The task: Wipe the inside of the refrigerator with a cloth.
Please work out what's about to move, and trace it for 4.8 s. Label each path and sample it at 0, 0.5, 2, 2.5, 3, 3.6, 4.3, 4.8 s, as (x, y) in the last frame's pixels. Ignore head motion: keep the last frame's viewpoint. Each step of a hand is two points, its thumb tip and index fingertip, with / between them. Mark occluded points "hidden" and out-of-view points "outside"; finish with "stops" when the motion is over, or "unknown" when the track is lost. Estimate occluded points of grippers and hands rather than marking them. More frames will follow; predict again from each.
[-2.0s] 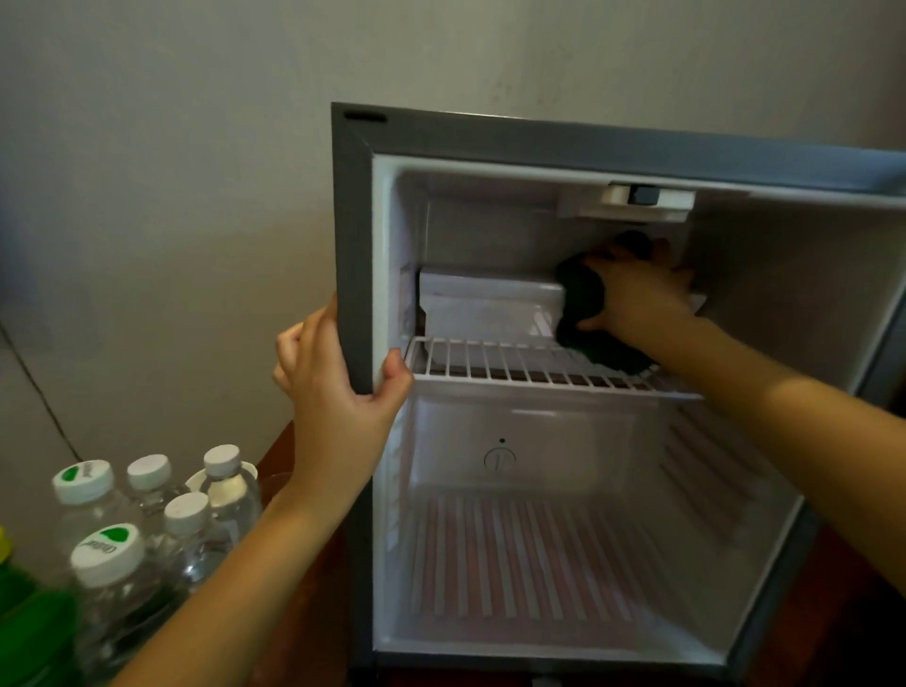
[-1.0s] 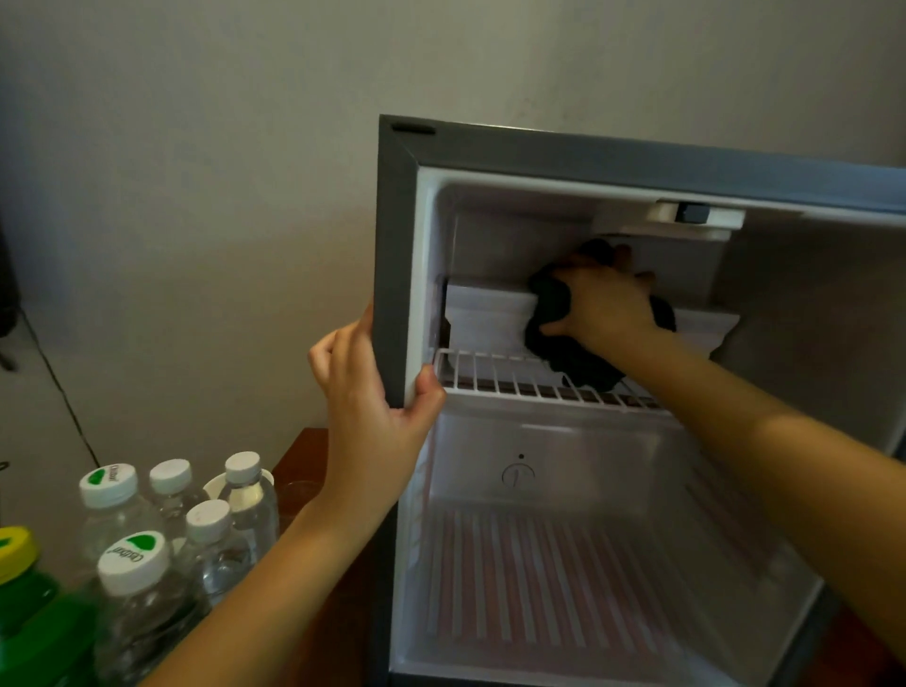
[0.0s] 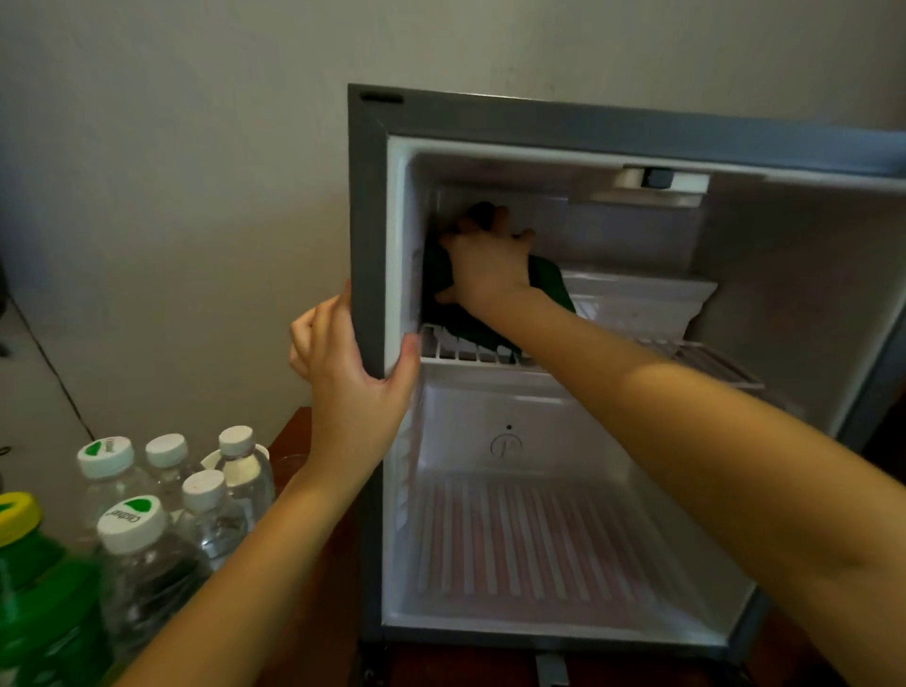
green cloth: (481, 288) (653, 298) (703, 301) (698, 393) (689, 559) (664, 424) (697, 283) (632, 306)
left hand: (411, 333)/(365, 292) (416, 337)/(371, 298) (416, 340)/(371, 303) (521, 398)/(444, 300) (642, 475)/(637, 481) (800, 484)/(663, 356) (666, 313)/(726, 293) (598, 325)/(649, 321)
right hand: (443, 297)/(441, 238) (619, 321)/(623, 253) (688, 276)/(682, 261) unknown

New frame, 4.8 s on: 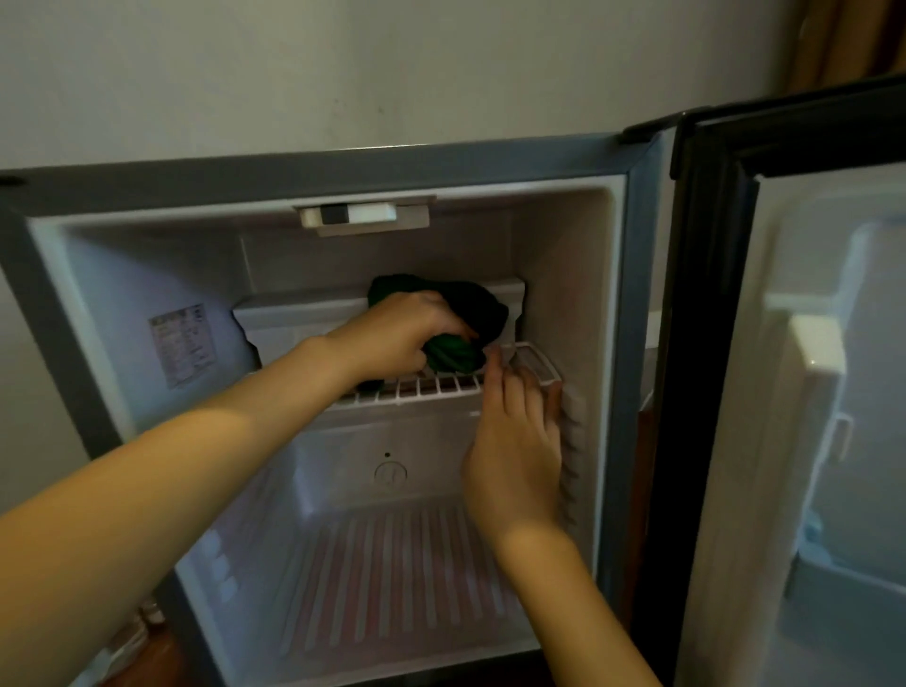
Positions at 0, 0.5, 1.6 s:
green cloth: (446, 320) (364, 316) (487, 300)
left hand: (415, 345)/(467, 331) (343, 324)/(342, 284) (512, 258)/(508, 249)
right hand: (487, 425)/(507, 339) (486, 440)/(501, 353) (473, 458)/(495, 367)

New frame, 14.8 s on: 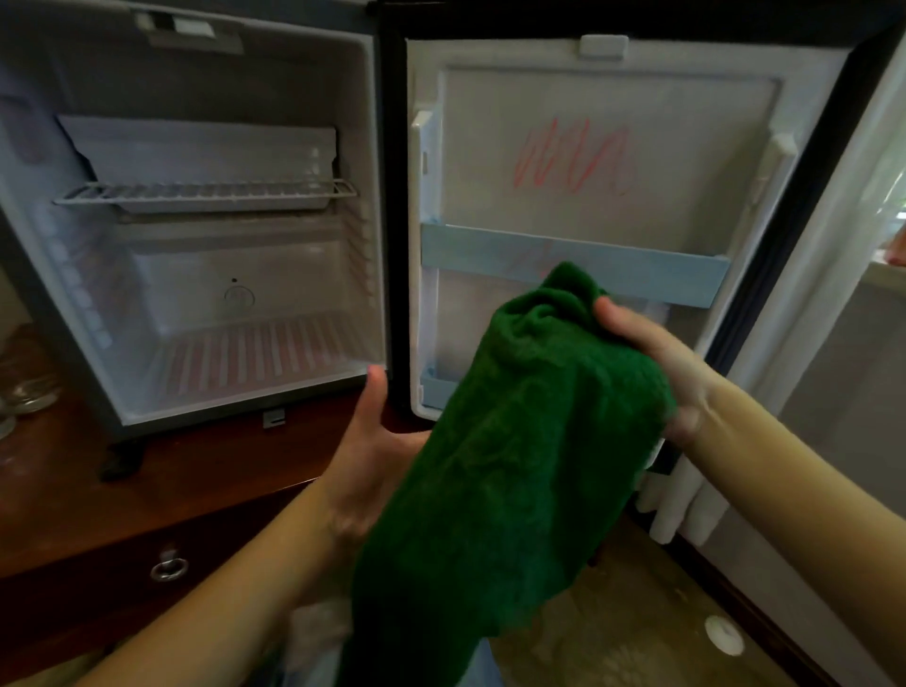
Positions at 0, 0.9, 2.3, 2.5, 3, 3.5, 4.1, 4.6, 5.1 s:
green cloth: (510, 467) (541, 523) (560, 430) (526, 427) (540, 429) (493, 413) (599, 422) (612, 388) (555, 360)
left hand: (422, 401)/(517, 430) (530, 467)/(518, 439) (439, 395)/(458, 381) (425, 394)/(445, 385) (434, 394)/(452, 381) (442, 335)/(420, 358) (437, 329)/(418, 351) (436, 329)/(420, 346) (432, 331)/(413, 350)
right hand: (601, 322)/(532, 337) (615, 490)/(557, 464) (487, 423)/(495, 375) (443, 407)/(450, 371) (468, 413)/(475, 375) (424, 408)/(438, 361) (546, 420)/(552, 382) (602, 376)/(652, 338) (509, 364)/(517, 312)

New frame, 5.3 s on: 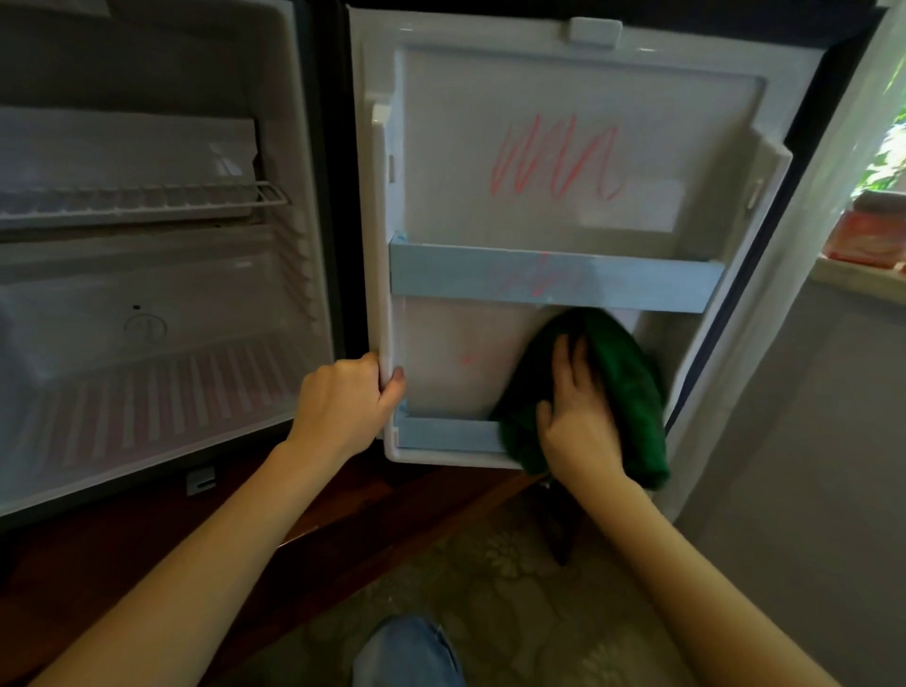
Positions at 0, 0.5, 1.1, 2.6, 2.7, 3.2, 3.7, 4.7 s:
green cloth: (587, 394) (608, 377) (581, 379) (585, 385) (571, 374) (589, 375) (478, 370) (618, 396)
left hand: (400, 365)/(378, 388) (404, 363)/(384, 383) (403, 362)/(383, 384) (406, 363)/(389, 384) (409, 364)/(392, 383) (405, 365)/(391, 384) (406, 373)/(389, 378) (409, 344)/(375, 374)
right hand: (542, 390)/(565, 325) (529, 414)/(523, 390) (528, 381)/(549, 320) (586, 369)/(613, 331) (539, 360)/(562, 314) (568, 354)/(602, 306) (432, 375)/(431, 317) (659, 373)/(648, 359)

